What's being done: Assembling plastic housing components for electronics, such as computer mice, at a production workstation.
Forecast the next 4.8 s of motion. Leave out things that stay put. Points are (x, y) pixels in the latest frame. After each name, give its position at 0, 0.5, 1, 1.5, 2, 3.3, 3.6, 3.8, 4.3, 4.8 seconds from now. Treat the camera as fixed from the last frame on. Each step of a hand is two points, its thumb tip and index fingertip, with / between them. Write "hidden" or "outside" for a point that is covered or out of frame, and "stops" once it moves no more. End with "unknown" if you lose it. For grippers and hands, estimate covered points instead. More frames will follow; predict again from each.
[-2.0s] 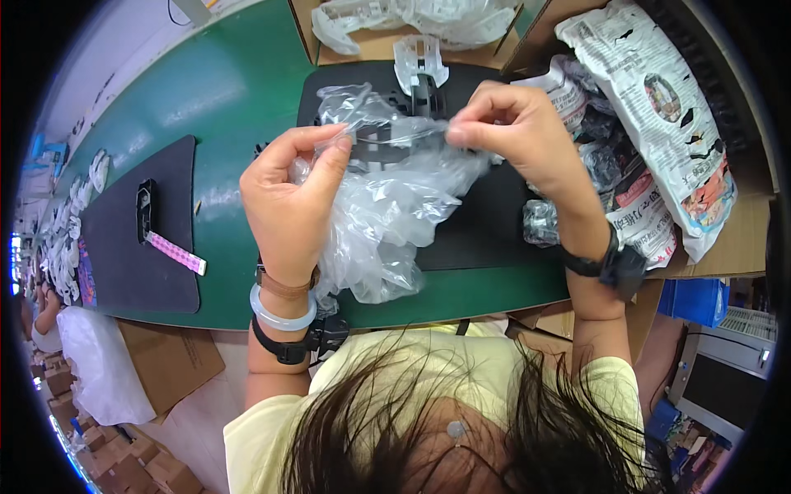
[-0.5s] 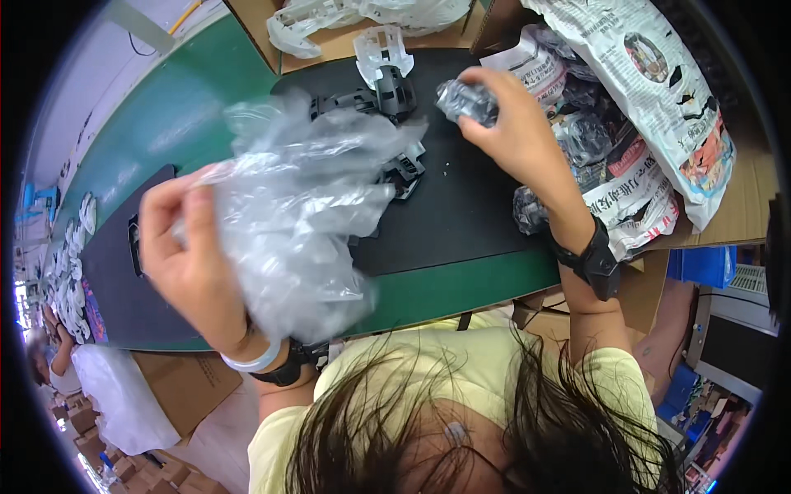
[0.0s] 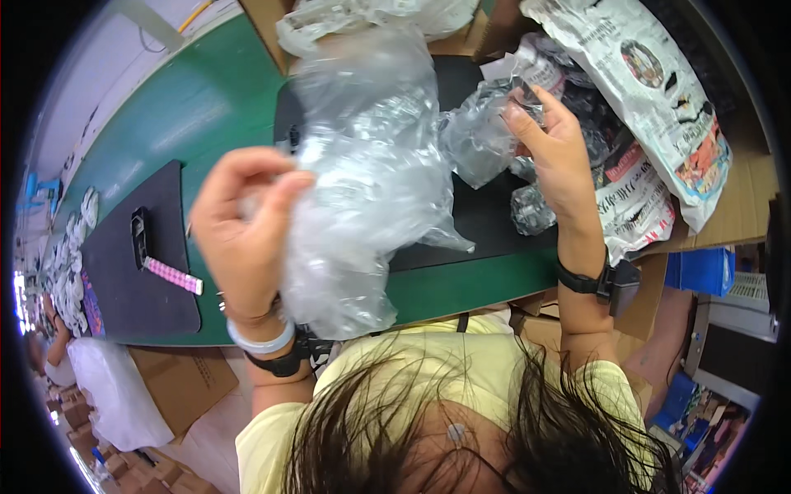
bunch of empty clear plastic bags: (358, 204) (381, 248) (346, 228) (417, 217) (416, 224) (322, 161) (371, 293) (329, 287) (399, 288) (408, 322)
clear plastic parts bag: (482, 133) (374, 105) (416, 86) (416, 86) (416, 86) (520, 61) hidden hidden hidden hidden
left hand: (292, 175)/(281, 156) (394, 193)/(394, 143) (306, 156)/(301, 113) (408, 142)/(408, 135) (412, 155)/(411, 148) (223, 165)/(269, 108) (199, 120)/(261, 69) (216, 128)/(269, 93) (326, 299)/(269, 222) (389, 325)/(394, 283)
right hand: (508, 111)/(501, 90) (441, 143)/(437, 143) (466, 171)/(463, 161) (511, 168)/(510, 123) (481, 154)/(479, 155) outside (267, 187)/(285, 143) (263, 189)/(266, 159) (487, 334)/(456, 265) (406, 350)/(388, 285)

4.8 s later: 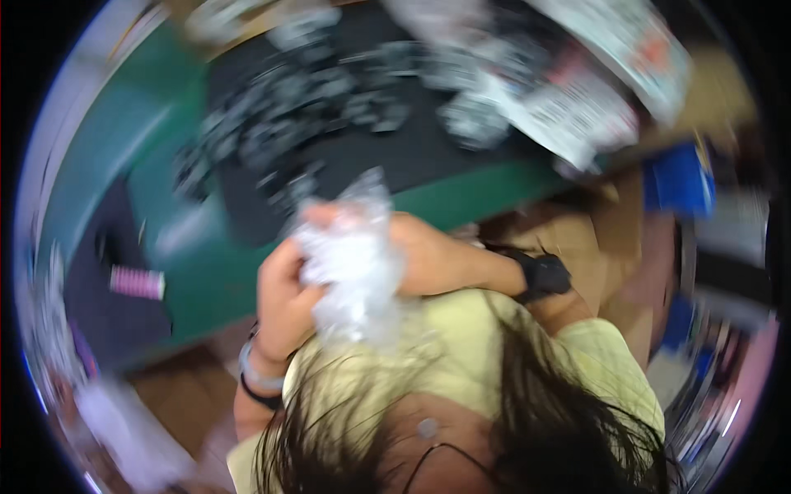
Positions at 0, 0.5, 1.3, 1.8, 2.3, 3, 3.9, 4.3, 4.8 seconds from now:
bunch of empty clear plastic bags: (352, 266) (568, 305) hidden hidden hidden hidden hidden hidden hidden
clear plastic parts bag: (447, 68) (447, 68) (447, 68) (447, 68) (433, 68) (391, 133) (293, 123) (263, 60) (434, 222)
left hand: (334, 274)/(330, 228) (473, 261)/(482, 233) (423, 269)/(427, 246) (465, 264)/(476, 239) (413, 140)/(375, 61) (365, 104)/(368, 104) (194, 87)/(205, 81) (111, 86)/(118, 64) (403, 191)/(395, 176)
right hand: (357, 297)/(321, 230) (569, 300)/(572, 303) (541, 295)/(539, 288) (596, 253)/(611, 230) (435, 97)/(431, 35) (404, 173)/(426, 115) (346, 69)/(339, 62) outside (464, 163)/(460, 129)

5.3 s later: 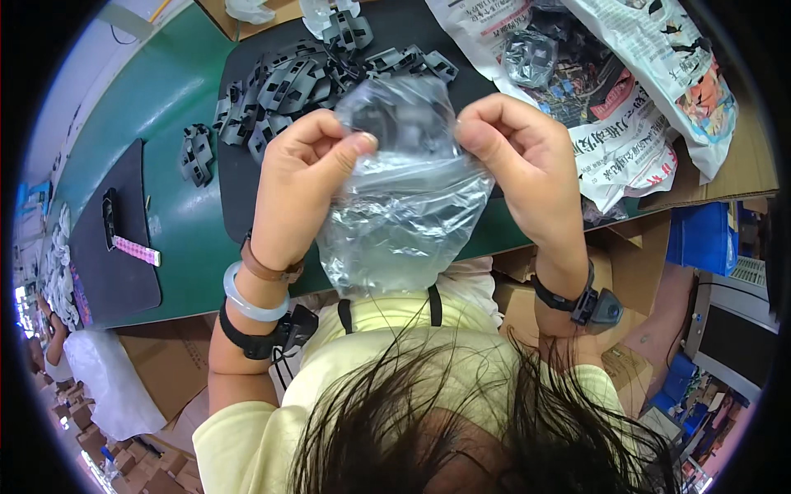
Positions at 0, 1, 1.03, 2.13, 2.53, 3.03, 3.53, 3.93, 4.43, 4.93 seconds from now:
clear plastic parts bag: (395, 228) (354, 230) (368, 220) (335, 196) (315, 162) (218, 113) (421, 254) (553, 294) (443, 214) (416, 232)
clear plastic parts bag: (398, 120) (334, 121) (342, 115) (329, 100) (297, 94) (204, 60) (415, 127) (566, 254) (440, 102) (411, 146)
left hand: (363, 137)/(356, 143) (338, 134)/(330, 124) (345, 144)/(339, 131) (301, 162)/(294, 117) (262, 123)/(252, 109) (161, 80)/(145, 67) (383, 244)/(365, 231) (574, 247)/(574, 221) (436, 147)/(421, 114) (382, 137)/(381, 137)
right hand: (461, 126)/(456, 133) (433, 178)/(431, 133) (435, 171)/(431, 121) (341, 93)/(356, 76) (364, 82)/(372, 80) outside (512, 175)/(466, 158) (604, 215)/(615, 210) (431, 126)/(429, 127) (443, 77)/(420, 64)

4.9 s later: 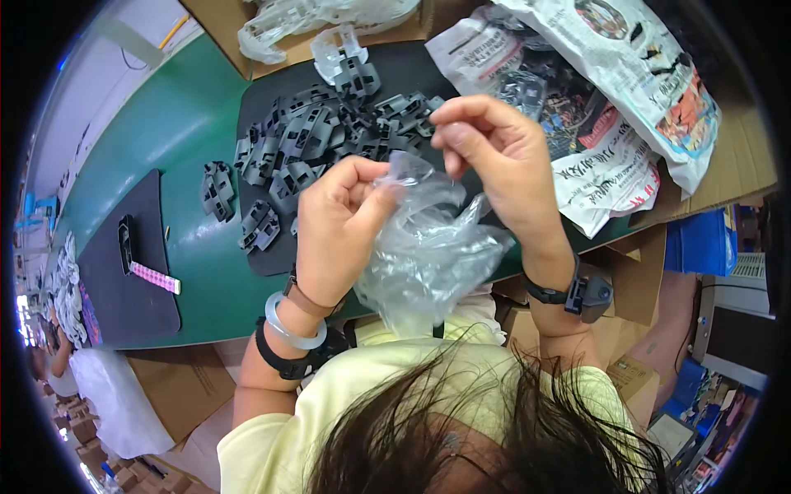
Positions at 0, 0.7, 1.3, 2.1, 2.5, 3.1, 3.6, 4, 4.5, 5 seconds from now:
clear plastic parts bag: (426, 266) (397, 243) (330, 216) (336, 136) (336, 187) (392, 202) (304, 140) (292, 150) (281, 130) (229, 127)
clear plastic parts bag: (420, 191) (423, 140) (346, 108) hidden hidden hidden hidden hidden hidden hidden
clear plastic parts bag: hidden hidden (518, 178) (518, 178) (517, 142) (404, 128) (367, 141) (366, 136) (361, 135) (330, 129)
left hand: (395, 183)/(393, 182) (363, 174)/(359, 170) (265, 119)/(268, 102) (332, 153)/(344, 121) (329, 172)/(328, 164) (448, 231)/(362, 88) (346, 129)/(340, 123) (326, 148)/(331, 136) (308, 127)/(304, 125) (277, 130)/(268, 130)
right hand: (447, 131)/(427, 118) (461, 52)/(438, 56) (405, 57)/(406, 55) (347, 198)/(336, 141) (525, 164)/(532, 148) (413, 62)/(412, 96) (384, 178)/(392, 103) (402, 120)/(379, 95) (385, 87)/(376, 81) (354, 93)/(341, 82)

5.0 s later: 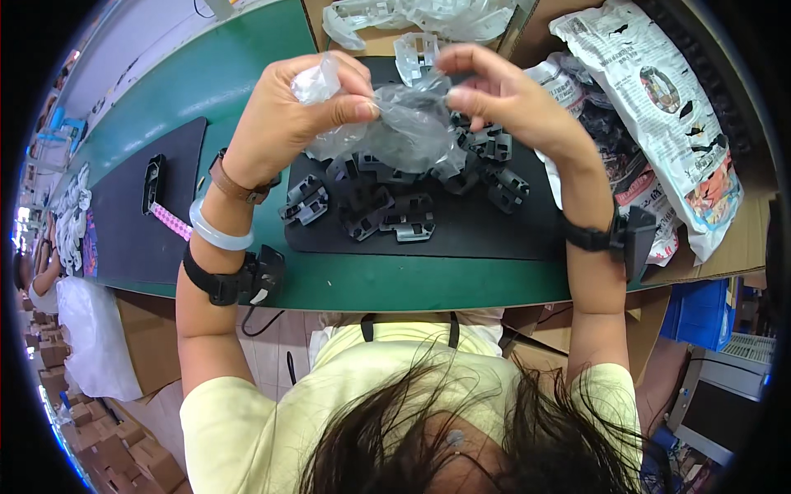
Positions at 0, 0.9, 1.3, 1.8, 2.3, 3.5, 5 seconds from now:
clear plastic parts bag: (321, 93) (355, 73) (377, 68) (347, 56) (356, 114) (443, 114) (349, 94)
clear plastic parts bag: (414, 126) (463, 107) (437, 126) (433, 90) (389, 191) hidden hidden
clear plastic parts bag: (580, 149) (580, 149) (580, 149) (580, 149) (562, 164) (472, 170) (429, 114)
left hand: (370, 112)/(359, 108) (409, 85)/(406, 63) (401, 78)/(391, 65) (400, 55)/(387, 53) (408, 121)/(393, 96) (469, 141)/(490, 104) (382, 73)/(380, 81)
right hand: (442, 100)/(428, 86) (497, 57)/(485, 61) (485, 89)/(481, 82) (462, 52)/(454, 39) (571, 162)/(577, 149) (516, 166)/(496, 142) (488, 147)/(483, 112)

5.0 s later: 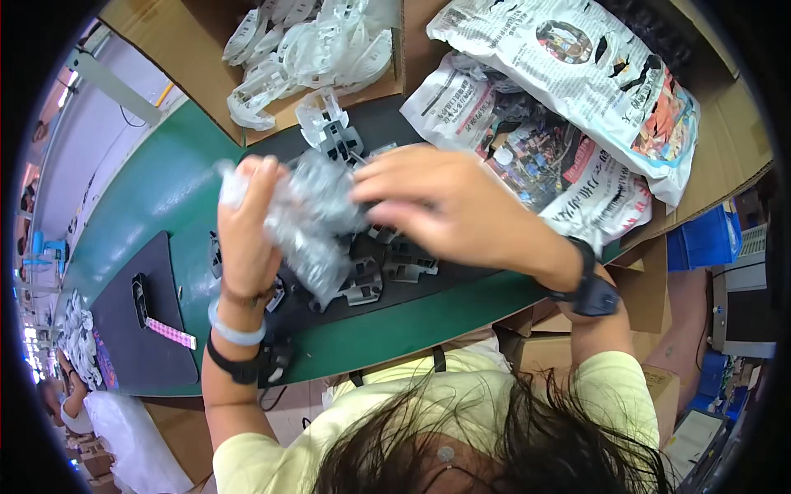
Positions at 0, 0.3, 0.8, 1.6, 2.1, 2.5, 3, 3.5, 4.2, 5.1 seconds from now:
clear plastic parts bag: (253, 198) (313, 223) (380, 124) (311, 161) (311, 188) (325, 291) (335, 194) (309, 181) (307, 198) (326, 224)
clear plastic parts bag: (324, 191) (369, 253) hidden hidden hidden hidden hidden hidden hidden hidden
clear plastic parts bag: hidden (506, 113) (510, 147) (409, 161) (401, 192) (366, 191) (382, 192) (384, 177) (391, 152) (390, 244)
left hand: (273, 166)/(276, 174) (343, 232)/(338, 211) (438, 134)/(415, 129) (356, 156)/(366, 148) (361, 191)/(360, 183) (332, 199)/(348, 204) (326, 207)/(326, 183) (346, 191)/(335, 150) (354, 211)/(325, 118) (330, 218)/(333, 206)
right hand: (394, 196)/(374, 166) (517, 126)/(514, 99) (517, 160)/(516, 124) (467, 135)/(456, 105) (479, 155)/(459, 164) (427, 209)/(414, 193) (406, 146)/(418, 154) (362, 132)/(360, 127) (383, 83)/(370, 104) (387, 198)/(400, 197)

